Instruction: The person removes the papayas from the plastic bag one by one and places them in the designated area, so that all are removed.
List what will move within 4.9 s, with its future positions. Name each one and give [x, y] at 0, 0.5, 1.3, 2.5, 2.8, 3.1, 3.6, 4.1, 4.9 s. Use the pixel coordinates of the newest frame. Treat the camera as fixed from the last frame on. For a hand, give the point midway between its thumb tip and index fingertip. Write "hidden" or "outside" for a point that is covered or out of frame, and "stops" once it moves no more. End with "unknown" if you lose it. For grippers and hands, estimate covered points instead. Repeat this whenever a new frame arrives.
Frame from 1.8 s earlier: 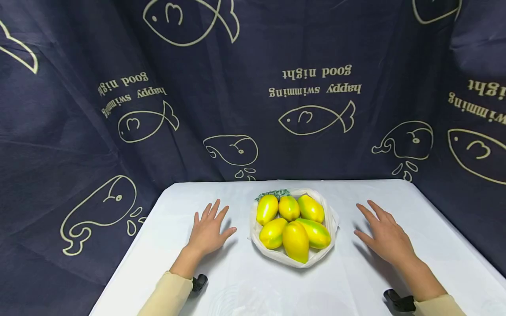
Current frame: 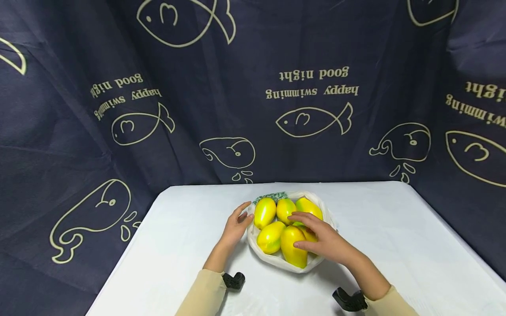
yellow papaya: [293, 246] [294, 246] [295, 247] [296, 247] [298, 244] [303, 238] [309, 226] [320, 213] [340, 207]
right hand: [291, 233] [288, 241] [289, 243] [292, 245] [296, 239] [301, 233] [312, 221] [326, 210] [347, 203]

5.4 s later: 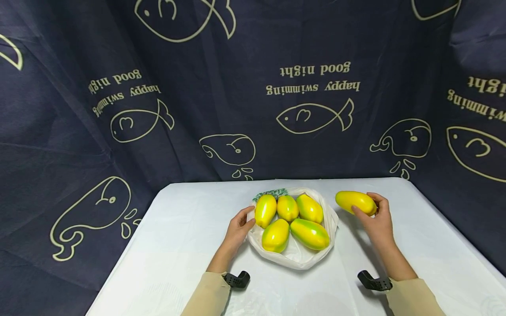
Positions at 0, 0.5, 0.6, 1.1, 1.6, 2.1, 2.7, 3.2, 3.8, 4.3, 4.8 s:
yellow papaya: [356, 203] [362, 205] [363, 206] [361, 207] [359, 207] [361, 207] [366, 206] stops
right hand: [364, 201] [370, 203] [371, 204] [372, 208] [369, 209] [369, 209] [372, 208] [370, 203] [344, 206] [323, 220] [315, 229]

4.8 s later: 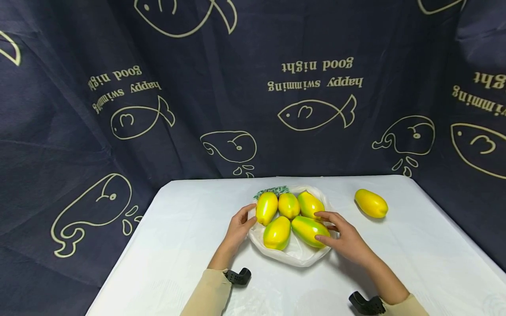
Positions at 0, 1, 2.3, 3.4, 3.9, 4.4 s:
yellow-green papaya: [311, 232] [310, 231] [311, 230] [336, 208] [346, 205] [349, 203]
right hand: [316, 226] [313, 234] [315, 231] [342, 210] [351, 206] [356, 203]

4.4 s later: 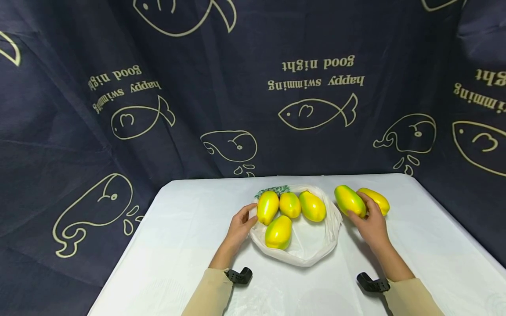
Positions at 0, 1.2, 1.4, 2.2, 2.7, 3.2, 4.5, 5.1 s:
right hand: [357, 202] [357, 203] [357, 203] [354, 198] [336, 196] [322, 202] [317, 209] [317, 209]

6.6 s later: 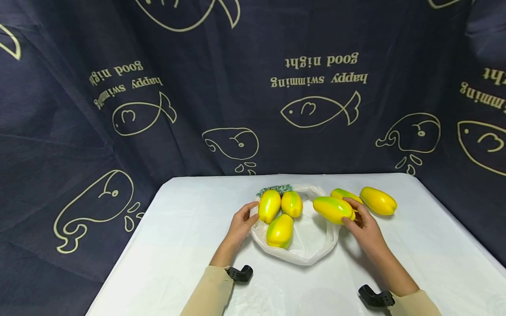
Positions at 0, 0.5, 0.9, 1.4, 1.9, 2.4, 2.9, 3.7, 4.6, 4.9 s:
yellow-green papaya: [334, 210] [351, 215] [364, 220] [376, 226] [382, 229] stops
right hand: [345, 208] [364, 212] [377, 218] [391, 223] [397, 225] [399, 225] [399, 221] [387, 214] [340, 214] [332, 213]

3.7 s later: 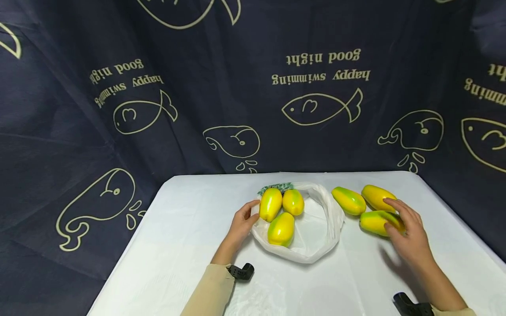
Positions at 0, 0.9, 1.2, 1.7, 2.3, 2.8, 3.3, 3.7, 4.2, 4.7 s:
right hand: [389, 213] [341, 212] [333, 211] [326, 208] stops

